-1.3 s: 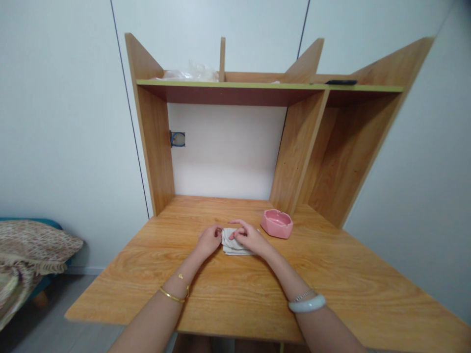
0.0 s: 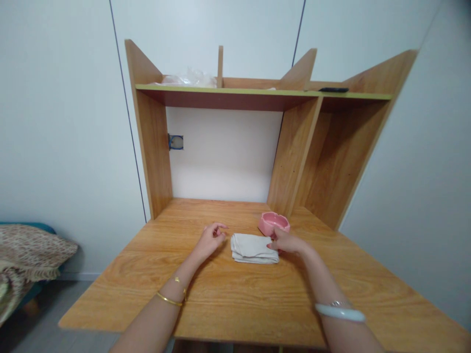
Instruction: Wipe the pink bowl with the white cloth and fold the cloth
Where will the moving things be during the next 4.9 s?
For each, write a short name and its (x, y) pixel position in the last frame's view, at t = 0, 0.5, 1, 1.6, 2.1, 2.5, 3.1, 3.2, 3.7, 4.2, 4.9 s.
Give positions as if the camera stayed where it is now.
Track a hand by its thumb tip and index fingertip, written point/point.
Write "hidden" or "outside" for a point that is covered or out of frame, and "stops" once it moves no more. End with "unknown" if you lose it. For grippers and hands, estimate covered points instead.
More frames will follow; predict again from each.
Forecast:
white cloth: (255, 249) (285, 248) stops
left hand: (224, 235)/(227, 231) (226, 235)/(230, 234) (224, 235)/(228, 235) (216, 240)/(214, 230) (220, 242)/(213, 231) unknown
right hand: (269, 249)/(268, 239) (300, 247)/(298, 241) (297, 237)/(296, 231) (227, 245)/(232, 231) stops

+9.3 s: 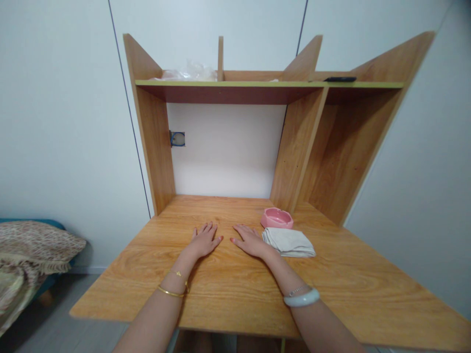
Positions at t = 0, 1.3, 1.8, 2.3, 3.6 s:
pink bowl: (277, 219) (277, 219) (277, 219) (276, 218) (234, 223)
right hand: (231, 239)/(233, 227) (232, 240)/(233, 228) (264, 211)/(260, 202) (285, 216)/(294, 213) (247, 221)/(242, 211)

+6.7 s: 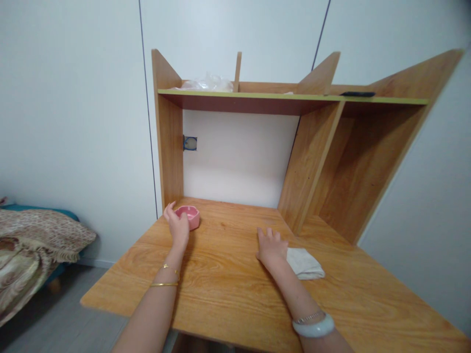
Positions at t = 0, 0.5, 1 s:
white cloth: (300, 263) (275, 241) (240, 231)
left hand: (181, 215)/(176, 203) (198, 218)/(203, 210) (210, 230)/(215, 225)
right hand: (264, 249)/(257, 231) (258, 241)/(243, 227) (249, 240)/(245, 226)

